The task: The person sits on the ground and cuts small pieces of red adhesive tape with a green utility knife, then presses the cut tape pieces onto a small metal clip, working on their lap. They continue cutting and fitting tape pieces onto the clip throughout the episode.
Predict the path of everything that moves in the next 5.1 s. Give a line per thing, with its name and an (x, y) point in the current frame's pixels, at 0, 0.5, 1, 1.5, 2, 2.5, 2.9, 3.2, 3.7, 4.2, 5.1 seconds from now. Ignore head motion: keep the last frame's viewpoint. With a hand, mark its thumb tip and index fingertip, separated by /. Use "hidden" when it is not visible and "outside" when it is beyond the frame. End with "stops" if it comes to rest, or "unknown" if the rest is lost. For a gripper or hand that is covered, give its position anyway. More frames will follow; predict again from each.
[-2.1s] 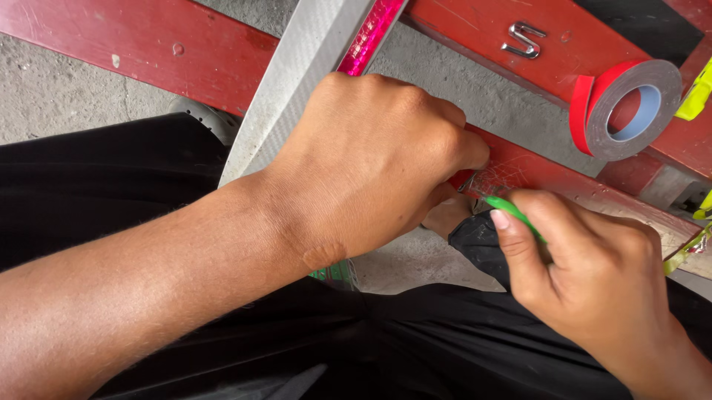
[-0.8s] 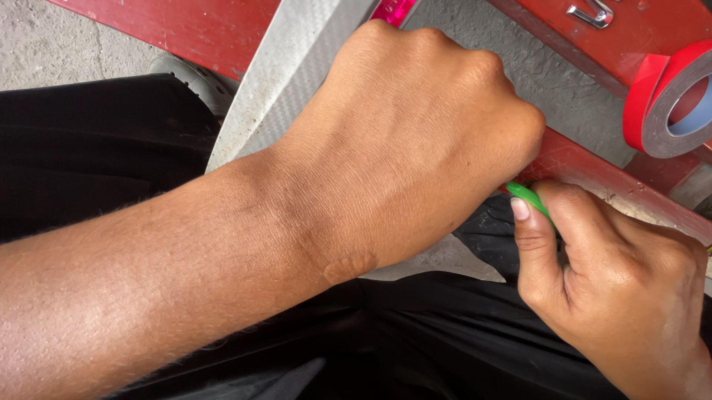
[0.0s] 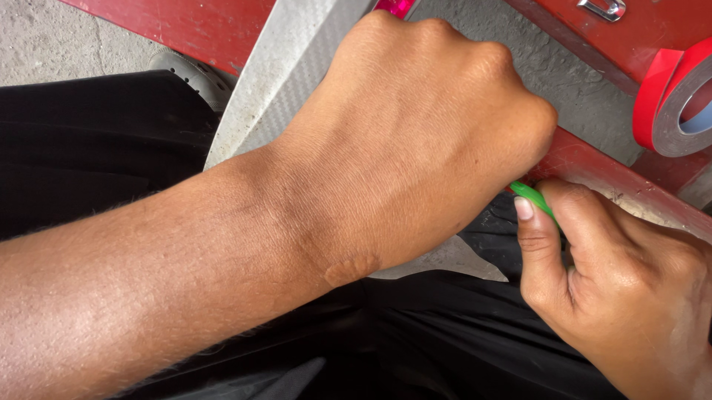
green utility knife: (536, 200) (522, 199) (526, 196) (529, 200) (556, 209) (544, 206) (543, 206) (537, 205) (526, 201) outside (602, 215)
left hand: (457, 149)/(446, 149) (446, 144)/(435, 152) (449, 137)/(434, 147) (447, 146)/(440, 148) (451, 155)/(442, 156) (466, 151)/(453, 149) (467, 152)/(455, 151) (467, 154)/(458, 149) (448, 150)/(441, 152) (567, 183)/(548, 179) (572, 178)/(552, 173)
right hand: (522, 197)/(538, 196) (517, 202)/(529, 196) (523, 201)/(539, 206) (530, 212)/(552, 221) (549, 211)/(560, 219) (543, 215)/(565, 228) (541, 211)/(561, 224) (536, 209)/(557, 223) (529, 216)/(553, 233) (685, 226)/(673, 218) (596, 228)/(633, 247)

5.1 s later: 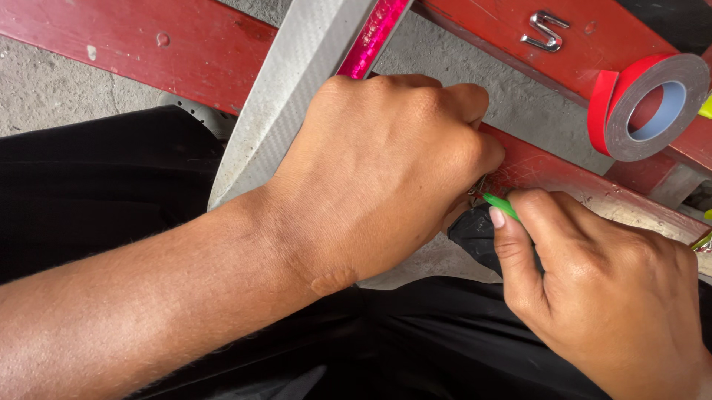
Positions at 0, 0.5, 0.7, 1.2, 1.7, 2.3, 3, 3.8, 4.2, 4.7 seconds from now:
left hand: (463, 181)/(447, 178) (469, 181)/(453, 177) (469, 181)/(454, 178) (433, 172)/(427, 169) (430, 168)/(425, 166) (463, 181)/(436, 179) (457, 182)/(433, 181) (464, 182)/(443, 181) (461, 184)/(439, 183) (437, 173)/(433, 173)
right hand: (501, 218)/(531, 231) (505, 218)/(537, 233) (505, 218)/(535, 235) (502, 214)/(529, 226) (503, 215)/(531, 227) (511, 219)/(544, 235) (510, 215)/(540, 232) (513, 215)/(544, 231) (514, 217)/(546, 231) (509, 212)/(536, 226)

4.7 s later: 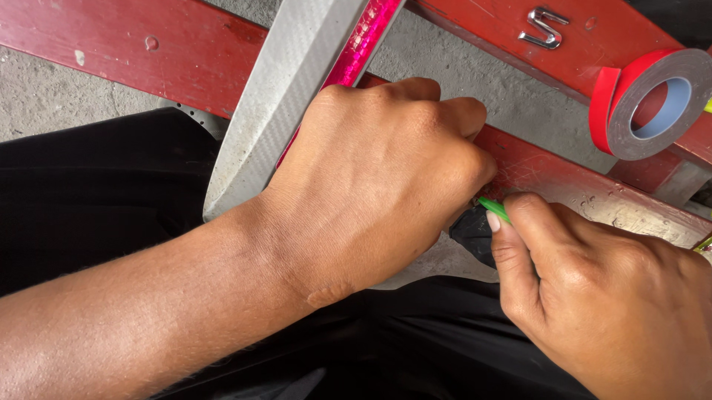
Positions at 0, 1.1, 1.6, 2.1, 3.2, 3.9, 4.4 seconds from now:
green utility knife: (497, 210) (502, 213) (582, 217) (564, 214) (522, 198) (533, 204) (525, 203)
small metal clip with red tape: hidden (477, 204) (554, 167) (562, 162) hidden hidden hidden
left hand: (430, 182)/(425, 182) (438, 185)/(425, 181) (519, 181)/(496, 159) (516, 170)/(502, 151) (457, 151)/(443, 149) (454, 154)/(438, 154) (451, 165)/(429, 160)
right hand: (504, 220)/(531, 233) (511, 222)/(542, 239) (575, 236)/(593, 236) (566, 228)/(590, 245) (528, 216)/(559, 237) (540, 221)/(570, 243) (533, 225)/(562, 237)

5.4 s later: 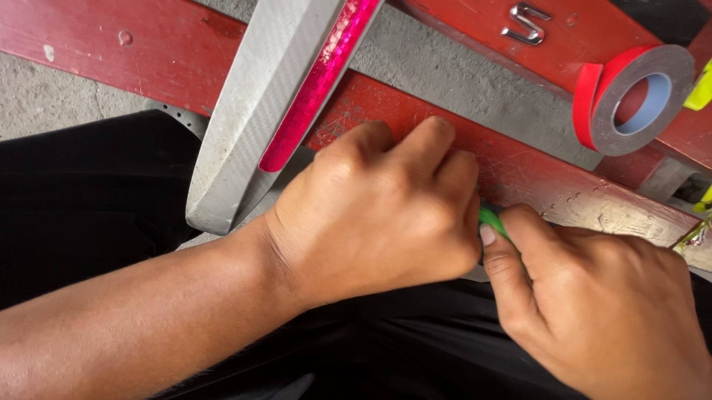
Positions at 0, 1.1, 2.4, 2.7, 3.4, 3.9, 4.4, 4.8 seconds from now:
green utility knife: (494, 221) outside outside outside outside outside outside outside
small metal clip with red tape: hidden outside outside outside outside outside (643, 384) outside
right hand: (492, 238)/(526, 253) (663, 370)/(655, 357) outside/(676, 393) outside/(677, 391) (643, 394)/(664, 377) (630, 384)/(654, 364) (605, 355)/(567, 356) (692, 370)/(686, 301)

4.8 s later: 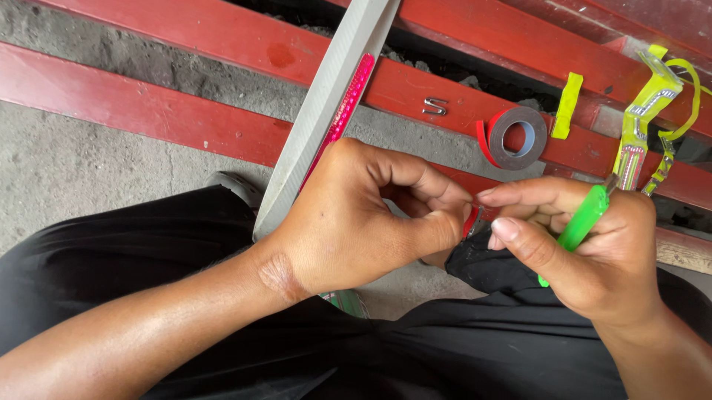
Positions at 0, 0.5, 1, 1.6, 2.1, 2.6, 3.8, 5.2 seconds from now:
green utility knife: (580, 226) (582, 221) (559, 221) (561, 220) (560, 248) (576, 229) (592, 245) (574, 259)
left hand: (457, 225)/(462, 217) (456, 220)/(468, 213) (463, 240)/(462, 233) (455, 225)/(455, 215) (451, 214)/(448, 203) (444, 215)/(455, 206) (453, 248)/(484, 221) (455, 238)/(484, 205)
right hand: (504, 226)/(494, 197) (502, 228)/(500, 203) (487, 253)/(491, 218) (485, 240)/(491, 218) (472, 244)/(489, 230) (490, 232)/(504, 217) (502, 239)/(518, 224) (485, 228)/(502, 196)

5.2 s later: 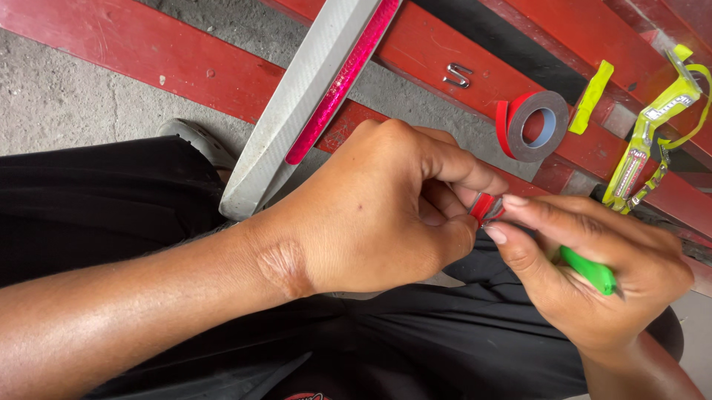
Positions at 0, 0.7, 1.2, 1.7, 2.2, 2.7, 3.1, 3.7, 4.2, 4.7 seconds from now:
green utility knife: (589, 270) (562, 272) (627, 250) (577, 229) (587, 217) (516, 230) (519, 230) (539, 243) (544, 240) (539, 233)
small metal clip with red tape: (487, 208) (476, 202) (454, 176) (472, 205) (463, 192) (485, 199) (477, 197) (504, 233) (516, 198) (513, 199)
left hand: (472, 236)/(511, 202) (458, 228)/(476, 199) (431, 196)/(466, 180) (443, 222)/(484, 193) (439, 204)/(480, 179) (458, 215)/(490, 174) (456, 203)/(487, 180) (481, 233)/(529, 180) (492, 212)/(512, 166) (497, 218)/(506, 178)
right hand: (494, 224)/(521, 193) (481, 223)/(500, 211) (558, 216)/(585, 198) (512, 221)/(504, 205) (523, 214)/(519, 196) (485, 226)/(506, 178) (480, 222)/(502, 176) (505, 251)/(543, 161) (498, 231)/(555, 166) (494, 224)/(547, 163)

